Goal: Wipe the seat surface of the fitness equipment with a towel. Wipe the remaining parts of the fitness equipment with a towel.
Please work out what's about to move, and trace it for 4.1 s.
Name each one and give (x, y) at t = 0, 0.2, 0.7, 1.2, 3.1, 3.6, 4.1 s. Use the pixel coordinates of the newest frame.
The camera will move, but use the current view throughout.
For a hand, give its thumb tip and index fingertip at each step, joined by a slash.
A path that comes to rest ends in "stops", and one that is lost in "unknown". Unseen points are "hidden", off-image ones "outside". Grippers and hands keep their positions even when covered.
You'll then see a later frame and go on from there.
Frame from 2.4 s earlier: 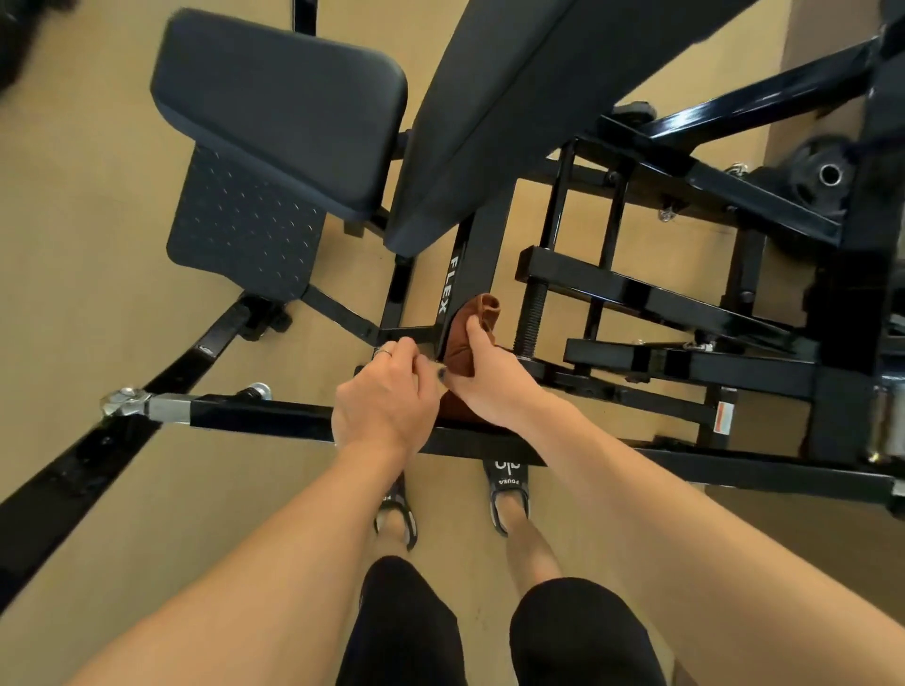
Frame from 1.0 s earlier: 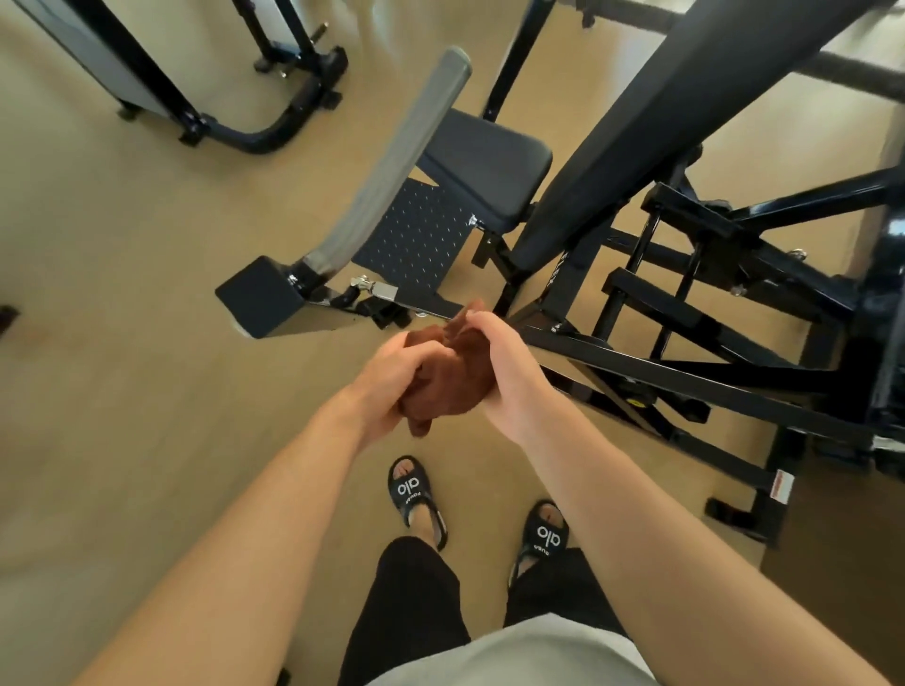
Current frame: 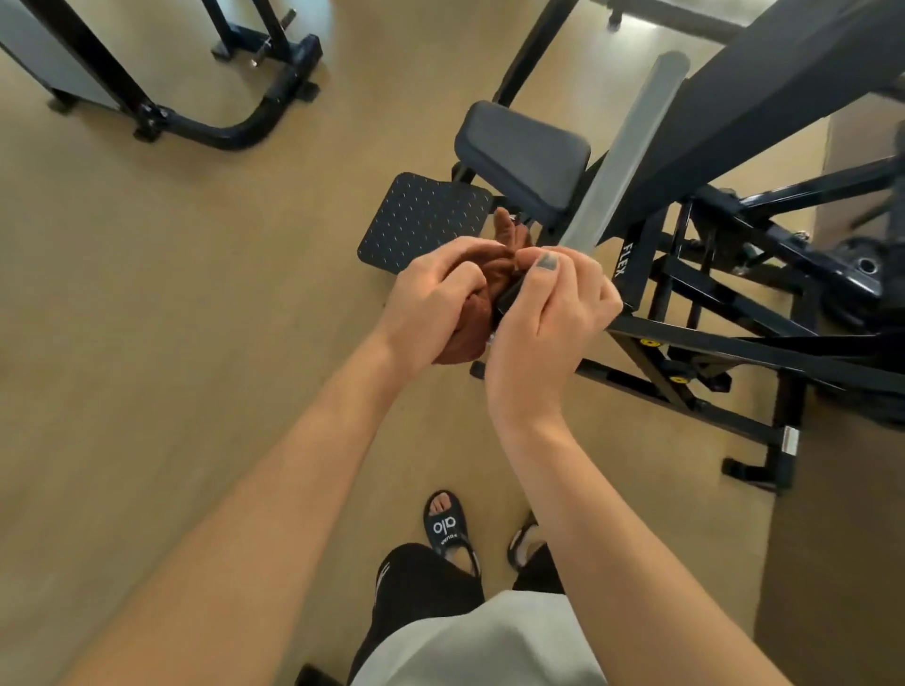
brown towel: (478, 300) (478, 286) (489, 282) (497, 280) (415, 284) (398, 305) (391, 303)
left hand: (476, 273)/(504, 259) (469, 260)/(498, 266) (476, 272)/(511, 258) (491, 276)/(530, 261) (405, 302)/(413, 293) (388, 301)/(400, 302) (387, 293)/(397, 295)
right hand: (557, 265)/(518, 262) (555, 266)/(523, 262) (559, 257)/(527, 253) (538, 277)/(588, 278) (408, 307)/(421, 304) unknown

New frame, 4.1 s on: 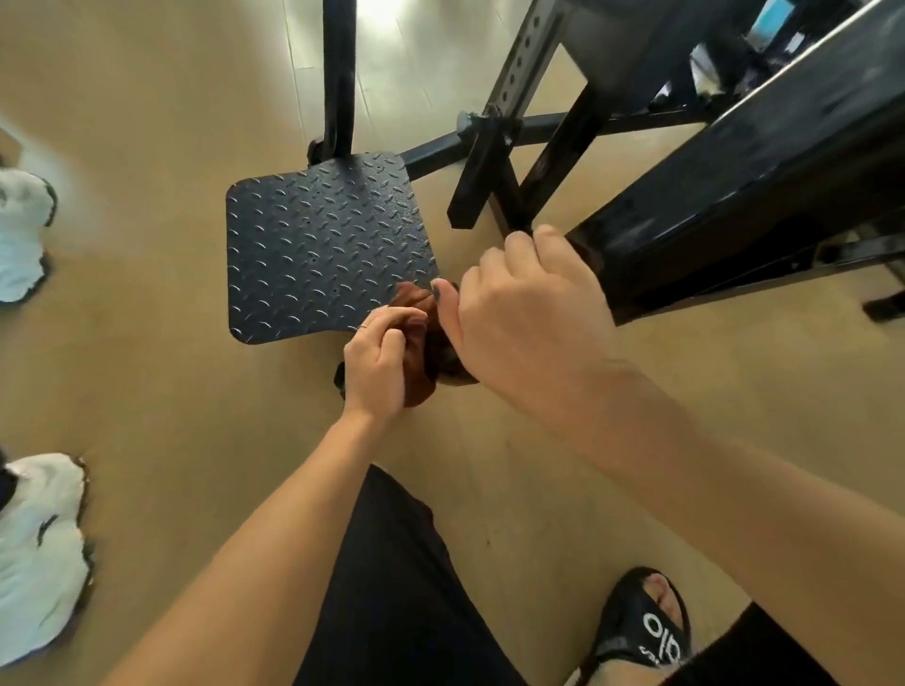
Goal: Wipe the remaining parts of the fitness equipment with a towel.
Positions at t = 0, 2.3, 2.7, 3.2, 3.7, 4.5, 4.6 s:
brown towel: (417, 344) (454, 377) (439, 387) (573, 375) (572, 353) (603, 397) (597, 387)
left hand: (393, 330)/(423, 318) (405, 388)/(407, 372) (389, 396)/(393, 388) (572, 335)/(558, 331) (595, 331)/(591, 326) (606, 405)/(612, 382) (597, 394)/(608, 371)
right hand: (441, 302)/(494, 319) (559, 391)/(520, 393) (539, 367)/(504, 386) (609, 349)/(579, 356) (596, 312)/(565, 328) (611, 372)/(600, 356) (611, 367)/(596, 347)

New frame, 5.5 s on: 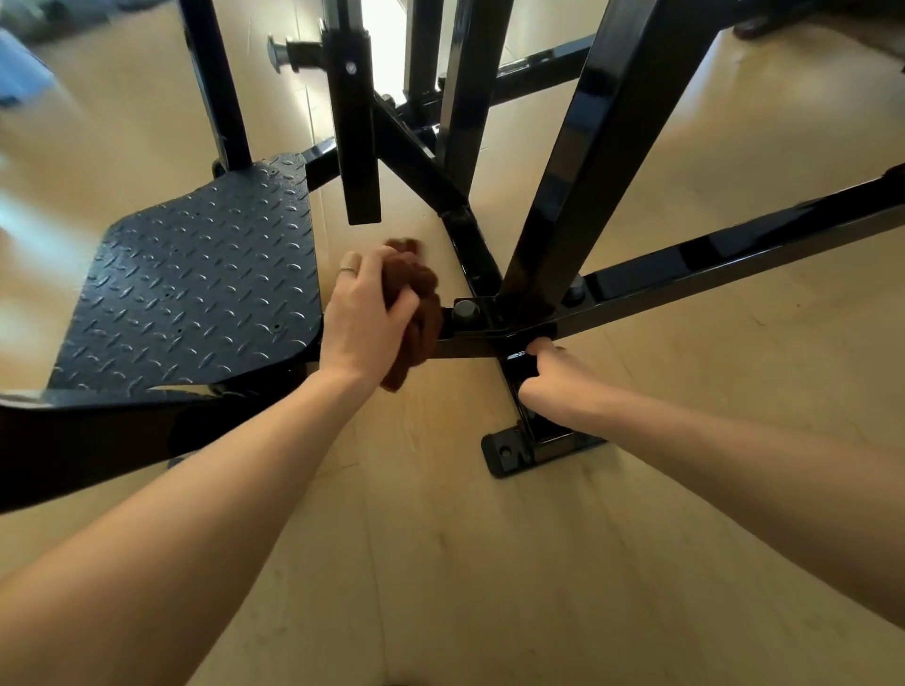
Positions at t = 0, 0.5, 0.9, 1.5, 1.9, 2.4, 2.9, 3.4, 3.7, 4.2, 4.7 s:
brown towel: (412, 311) (453, 338) (485, 329) (529, 260) outside outside outside (690, 1) (540, 258) (499, 347) (550, 322)
left hand: (411, 289)/(398, 265) (459, 309)/(463, 290) (489, 271)/(485, 259) (504, 185)/(516, 182) outside outside outside outside (514, 175)/(523, 167) (501, 272)/(483, 273) (532, 246)/(510, 257)
right hand: (525, 386)/(522, 345) (536, 383)/(529, 350) (552, 384)/(536, 344) (627, 201)/(616, 145) outside outside outside outside (673, 144)/(620, 165) (634, 233)/(580, 254) (582, 221)/(542, 263)

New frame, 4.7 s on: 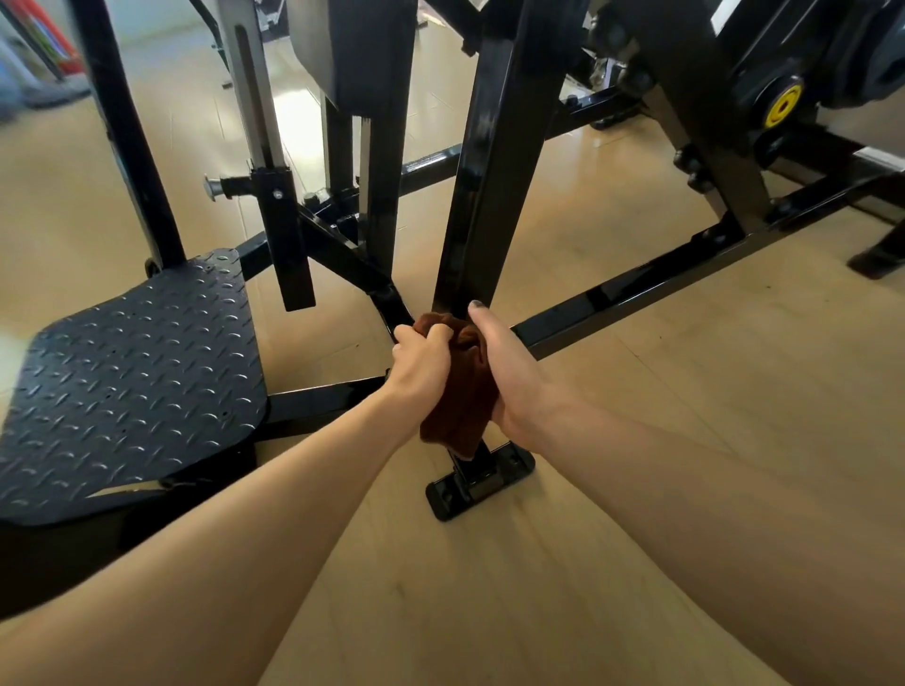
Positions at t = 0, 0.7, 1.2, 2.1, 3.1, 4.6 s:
brown towel: (461, 382) (511, 205) (462, 332) outside (495, 261) (571, 339)
left hand: (439, 325)/(425, 333) (448, 181)/(462, 158) unknown
right hand: (470, 307)/(449, 337) (502, 166)/(523, 165) (489, 272)/(494, 280) outside (543, 214)/(538, 215) (542, 309)/(555, 298)

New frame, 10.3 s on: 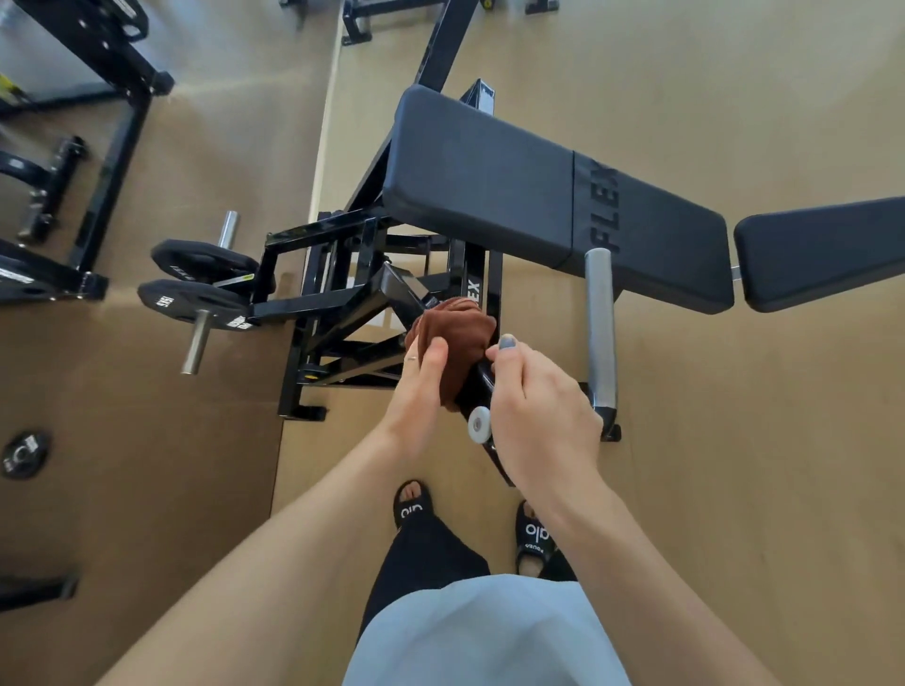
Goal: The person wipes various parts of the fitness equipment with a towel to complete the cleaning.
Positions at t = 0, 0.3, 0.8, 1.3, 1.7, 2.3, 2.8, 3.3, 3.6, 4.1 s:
brown towel: (455, 342) (426, 308) (395, 272) (399, 279) (407, 282) (389, 257) (374, 268) (366, 290) (381, 266) (360, 294)
left hand: (443, 338)/(449, 328) (420, 302)/(435, 298) (397, 259)/(403, 251) (399, 277)/(400, 258) (407, 271)/(411, 266) (391, 255)/(395, 253) (378, 255)/(384, 264) (360, 266)/(370, 290) (379, 249)/(395, 264) (354, 276)/(360, 295)
right hand: (507, 343)/(484, 363) (433, 327)/(445, 348) (416, 287)/(438, 322) (425, 277)/(445, 320) (423, 283)/(443, 316) (378, 252)/(409, 246) (388, 279)/(408, 276) (393, 265)/(412, 278) (390, 267)/(409, 280) (386, 262)/(412, 271)

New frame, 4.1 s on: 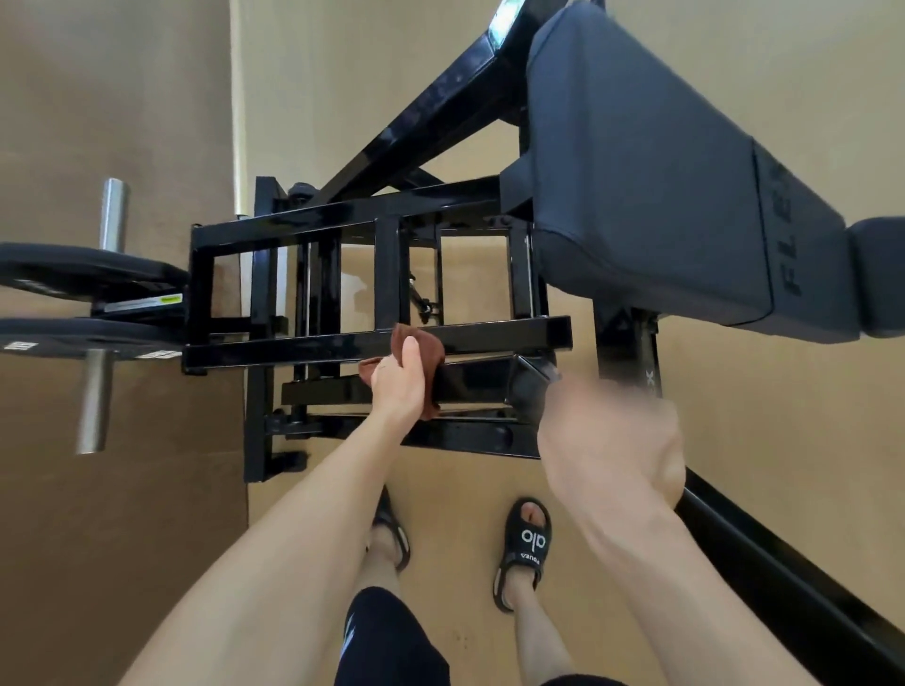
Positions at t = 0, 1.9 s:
brown towel: (410, 361) (348, 365)
left hand: (405, 338)/(403, 357) (373, 367)/(378, 356)
right hand: (571, 392)/(575, 376) (363, 355)/(399, 380)

